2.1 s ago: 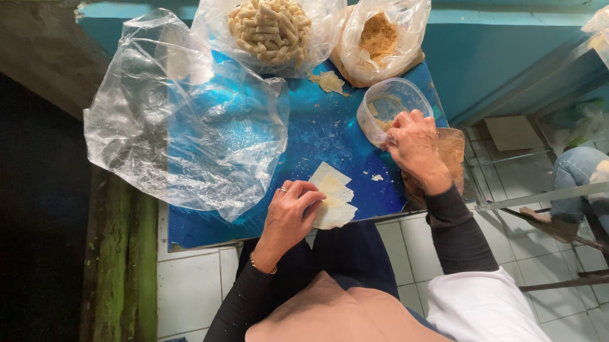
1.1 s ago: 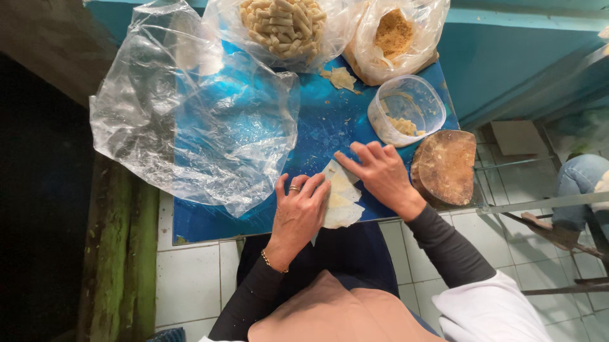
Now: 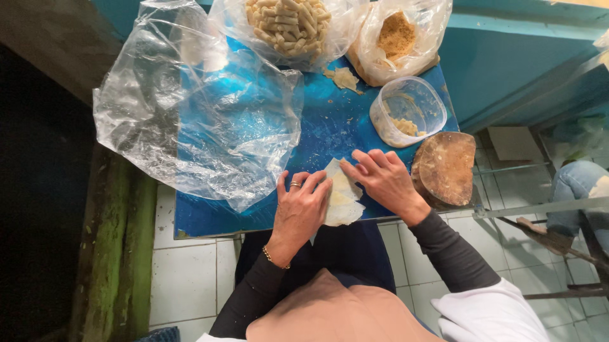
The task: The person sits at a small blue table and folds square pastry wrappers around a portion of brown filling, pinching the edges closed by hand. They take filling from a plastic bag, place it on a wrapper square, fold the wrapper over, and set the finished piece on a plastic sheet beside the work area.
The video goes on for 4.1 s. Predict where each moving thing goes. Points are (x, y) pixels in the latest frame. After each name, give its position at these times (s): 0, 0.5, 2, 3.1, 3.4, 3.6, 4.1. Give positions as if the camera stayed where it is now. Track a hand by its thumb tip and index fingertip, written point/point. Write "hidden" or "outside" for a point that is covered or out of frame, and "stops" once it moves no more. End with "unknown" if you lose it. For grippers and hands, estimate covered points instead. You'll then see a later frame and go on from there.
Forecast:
small white plastic spoon: hidden hidden hidden (396, 57) (398, 62) (368, 137) (347, 200)
left hand: (326, 194)/(328, 181) (326, 192)/(328, 181) (323, 206)/(326, 187) (317, 200)/(317, 188) (316, 196)/(317, 186) (315, 198)/(318, 187) (326, 220)/(338, 207)
right hand: (362, 167)/(342, 159) (366, 183)/(352, 173) (391, 45)/(392, 45) (411, 48)/(411, 50) (409, 61)/(408, 63) (386, 131)/(383, 131) (364, 205)/(353, 196)

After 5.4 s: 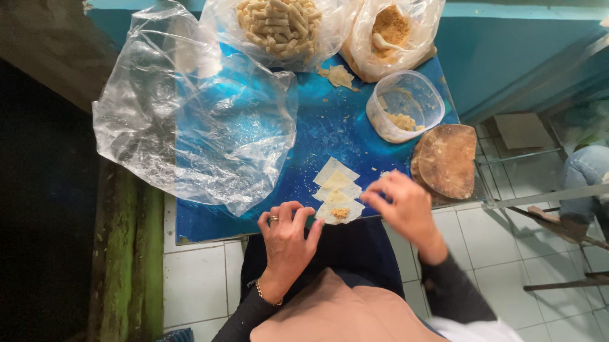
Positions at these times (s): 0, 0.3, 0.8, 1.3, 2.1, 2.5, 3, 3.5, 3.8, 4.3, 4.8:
pale pastry wrapper: (340, 212) (339, 210) (336, 214) (337, 208) (336, 207) (339, 209) (340, 204) (341, 203) (338, 197) (337, 188) (339, 148)
left hand: (319, 220)/(312, 214) (319, 215)/(312, 212) (321, 212)/(318, 212) (333, 224)/(334, 218) (328, 213)/(329, 207) (332, 215)/(331, 213) (331, 211)/(328, 211) (328, 207)/(329, 204) (328, 203)/(328, 200) (329, 195)/(328, 191) (328, 196)/(326, 186)
right hand: (366, 195)/(370, 193) (357, 208)/(362, 203) (346, 215)/(349, 206) (342, 221)/(340, 211) (338, 212)/(339, 210) (343, 217)/(343, 210) (340, 208)/(342, 204) (339, 206)/(343, 200) (342, 198)/(344, 194) (340, 194)/(340, 184) (348, 147)/(345, 140)

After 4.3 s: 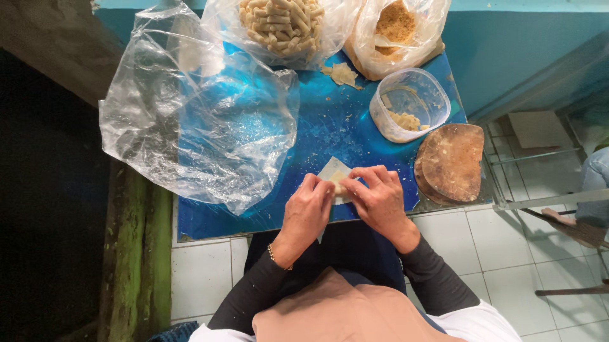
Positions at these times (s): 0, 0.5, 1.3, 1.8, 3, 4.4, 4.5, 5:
small white plastic spoon: (383, 41) (383, 41) (383, 41) hidden (383, 50) (354, 170) (350, 179) (346, 184)
pale pastry wrapper: (338, 187) (343, 148) hidden hidden hidden hidden hidden hidden
right hand: (343, 193)/(343, 183) (351, 145)/(348, 139) (411, 42)/(416, 41) (392, 37)/(389, 39) (397, 42)/(387, 43) (375, 164)/(369, 159) (371, 172)/(364, 167) (372, 185)/(361, 174)

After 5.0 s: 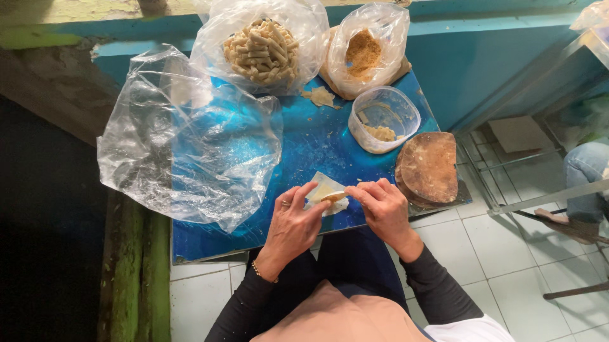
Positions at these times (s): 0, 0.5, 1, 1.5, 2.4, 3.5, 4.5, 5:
small white plastic spoon: (334, 196) (359, 147) (369, 63) stops
pale pastry wrapper: (334, 206) (334, 206) (334, 206) (328, 205) (326, 205) (328, 197) (324, 191) (327, 183)
left hand: (317, 217)/(326, 202) (310, 214)/(304, 206) (315, 214)/(310, 211) (318, 213)/(314, 203) (319, 214)/(322, 211) (322, 200)/(321, 200) (319, 195)/(319, 192) (320, 191)/(321, 185)
right hand: (361, 196)/(349, 187) (385, 150)/(377, 147) (366, 140)/(366, 143) (346, 208)/(351, 195) (334, 220)/(332, 205) (332, 198)/(335, 192) (331, 191)/(333, 188) (335, 186)/(331, 176)

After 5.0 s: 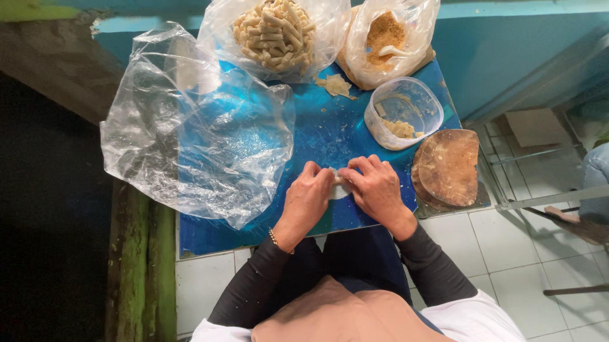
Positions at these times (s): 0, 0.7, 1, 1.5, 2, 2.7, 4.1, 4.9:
left hand: (329, 184)/(330, 177) (333, 186)/(332, 183) (331, 190)/(331, 189) (328, 191)/(331, 189) (325, 190)/(322, 191) (326, 191)/(324, 193) (324, 203)/(325, 199) (322, 198)/(321, 196)
right hand: (345, 179)/(341, 170) (340, 69)/(340, 65) (369, 16)/(367, 8) (399, 155)/(403, 142) (362, 170)/(345, 159) (373, 56)/(367, 35) (394, 56)/(400, 50) (407, 45)/(410, 49)

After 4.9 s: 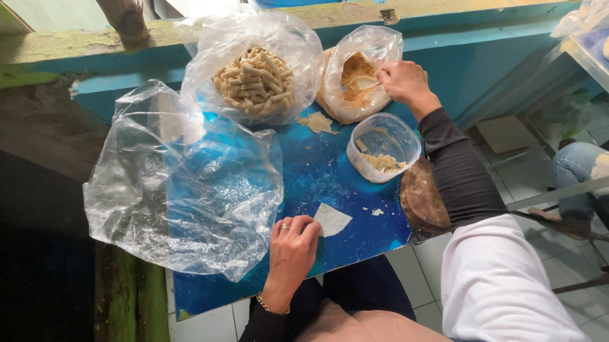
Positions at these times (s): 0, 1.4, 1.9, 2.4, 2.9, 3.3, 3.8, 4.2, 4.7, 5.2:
small white plastic spoon: (366, 83) (344, 190) (333, 209) (365, 102) (348, 78) stops
left hand: (317, 231)/(316, 229) (312, 219)/(315, 207) (320, 229)/(325, 213) (308, 232)/(309, 222) (314, 226)/(306, 221) (312, 221)/(304, 218) (319, 220)/(314, 219) (323, 229)/(324, 221) (319, 211)/(317, 209) (321, 217)/(319, 214)
right hand: (378, 74)/(381, 77) (357, 180)/(357, 178) (343, 201)/(344, 199) (381, 98)/(380, 101) (349, 203)/(353, 198) (342, 214)/(348, 204) (337, 217)/(341, 205) (334, 232)/(332, 215) (325, 210)/(329, 205) (327, 213)/(327, 208)

